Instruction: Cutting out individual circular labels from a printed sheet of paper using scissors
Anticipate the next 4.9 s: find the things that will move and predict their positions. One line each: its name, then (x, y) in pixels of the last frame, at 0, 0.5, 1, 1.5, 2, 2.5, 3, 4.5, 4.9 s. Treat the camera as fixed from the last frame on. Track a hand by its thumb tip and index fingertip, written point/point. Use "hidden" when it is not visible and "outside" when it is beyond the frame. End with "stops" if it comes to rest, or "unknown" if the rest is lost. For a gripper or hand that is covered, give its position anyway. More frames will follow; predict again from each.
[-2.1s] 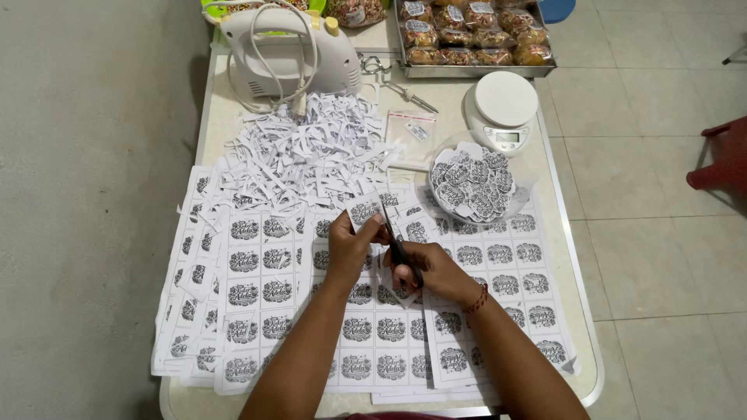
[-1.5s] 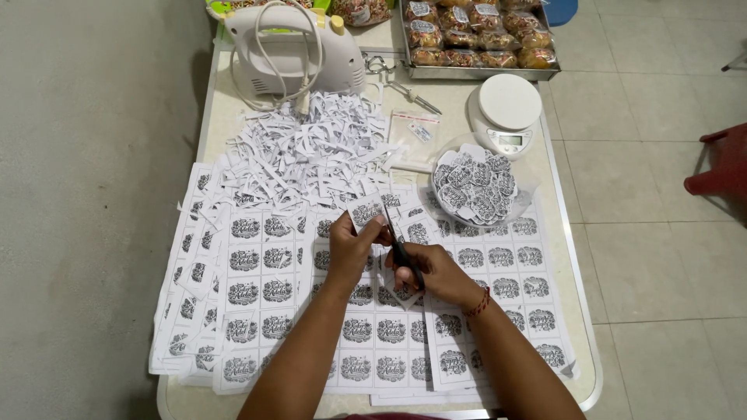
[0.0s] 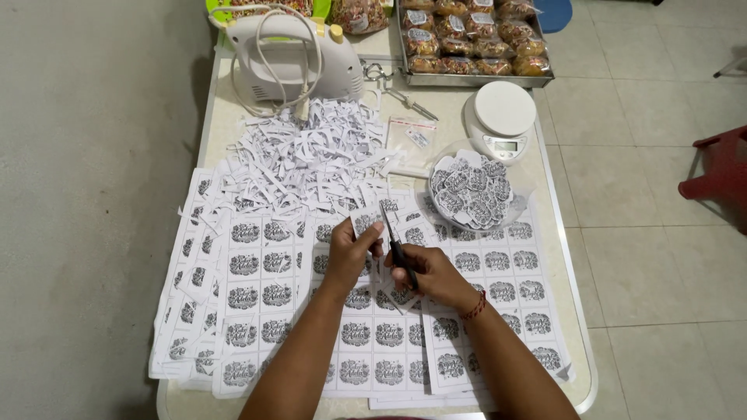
black-handled scissors: (396, 246) (395, 244) (395, 244) (434, 221) (418, 230) (399, 248) stops
small printed paper label: (366, 223) (367, 223) (365, 223) (393, 243) (378, 228) (371, 221) stops
left hand: (379, 223)/(376, 234) (380, 225)/(377, 236) (378, 224)/(375, 233) (403, 257)/(398, 246) (384, 229)/(384, 225) (379, 219)/(379, 209) (387, 224)/(386, 217) (381, 221)/(380, 210) (379, 219)/(378, 212)
right hand: (390, 270)/(389, 268) (389, 268)/(389, 265) (388, 269)/(387, 265) (405, 247)/(414, 225) (398, 249)/(397, 240) (394, 273)/(389, 269) (398, 273)/(391, 267) (396, 275)/(397, 272) (395, 273)/(397, 270)

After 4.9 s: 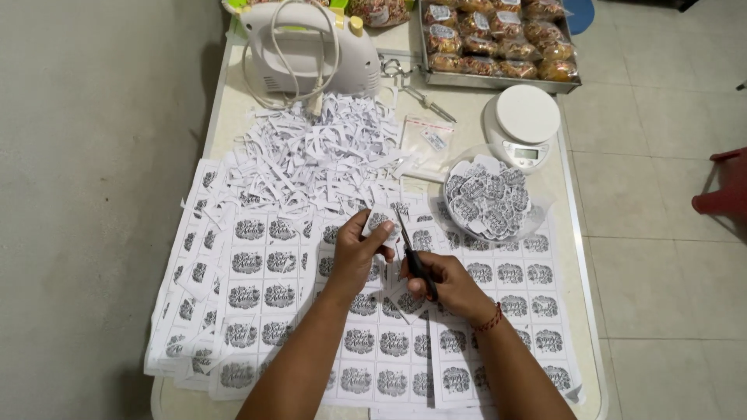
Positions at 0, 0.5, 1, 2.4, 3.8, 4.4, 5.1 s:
small printed paper label: (381, 225) (378, 221) (378, 229) (378, 229) (387, 231) (390, 238) (387, 227)
left hand: (389, 224)/(388, 216) (384, 220)/(382, 218) (377, 215)/(383, 220) (381, 223)/(382, 227) (390, 223)/(391, 226) (398, 230)/(395, 232) (393, 220)/(389, 225)

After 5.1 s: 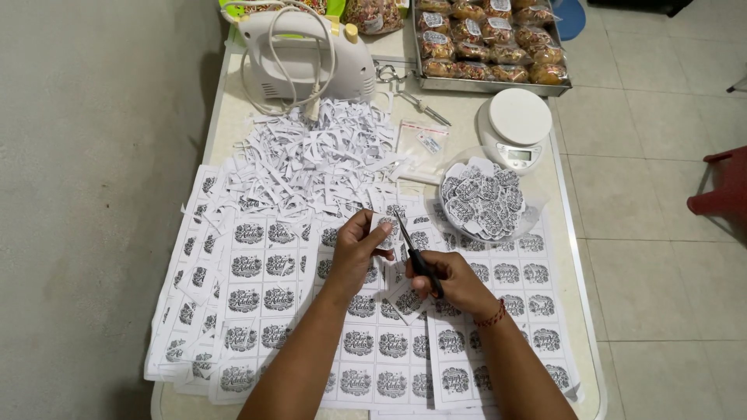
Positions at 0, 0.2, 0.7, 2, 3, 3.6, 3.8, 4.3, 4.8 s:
left hand: (390, 223)/(386, 228) (388, 221)/(385, 225) (382, 219)/(376, 216) (391, 227)/(387, 224) (395, 230)/(391, 231) (390, 227)/(389, 227) (391, 225)/(388, 226) (384, 221)/(384, 220) (392, 228)/(390, 223)

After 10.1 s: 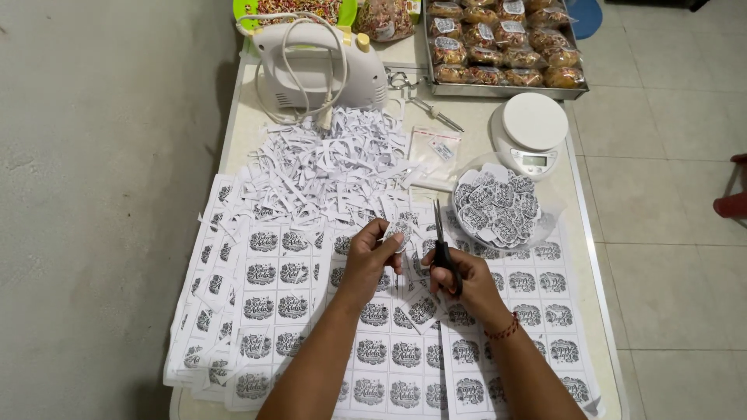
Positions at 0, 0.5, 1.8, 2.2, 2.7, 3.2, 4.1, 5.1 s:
black-handled scissors: (441, 245) (447, 245) (441, 247) (456, 243) (453, 243) (455, 240) (445, 243) (422, 266)
small printed paper label: (397, 236) (398, 236) (403, 237) (413, 247) (419, 252) (420, 252) (400, 234) (397, 231)
left hand: (400, 236)/(397, 240) (401, 237)/(399, 241) (407, 237)/(399, 240) (417, 250)/(408, 246) (422, 257)/(418, 248) (420, 255)/(417, 246) (402, 237)/(399, 233) (399, 230)/(399, 233)
right hand: (431, 272)/(425, 265) (430, 266)/(426, 257) (424, 272)/(423, 255) (426, 262)/(438, 236) (424, 263)/(433, 243) (426, 262)/(434, 244) (427, 265)/(425, 259) (408, 295)/(411, 289)

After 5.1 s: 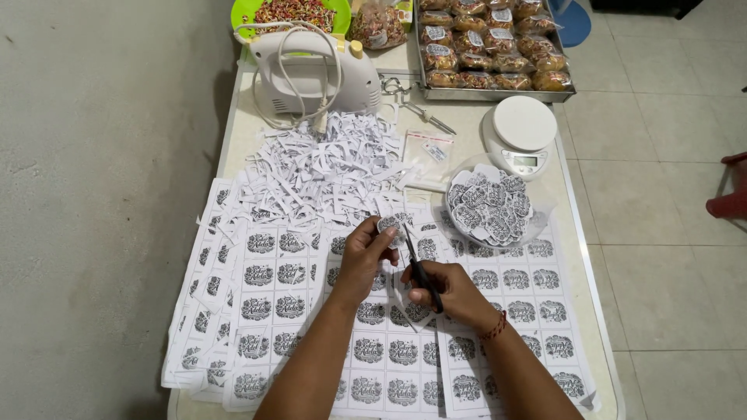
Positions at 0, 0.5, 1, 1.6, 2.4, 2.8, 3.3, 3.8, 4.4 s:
black-handled scissors: (416, 264) (417, 266) (416, 268) (416, 266) (417, 266) (416, 262) (416, 260) (441, 243) (457, 237)
left hand: (393, 229)/(393, 232) (397, 237)/(393, 240) (397, 239)/(394, 241) (395, 237)/(393, 241) (399, 241)/(397, 247) (398, 239)/(396, 244) (397, 236)/(397, 243) (392, 231)/(394, 232) (390, 230)/(384, 218)
right hand: (402, 292)/(405, 287) (407, 294)/(411, 293) (408, 294)/(412, 295) (408, 293)/(412, 292) (411, 292)/(412, 294) (409, 291)/(412, 292) (408, 289)/(410, 289) (429, 263)/(421, 256) (437, 255)/(434, 236)

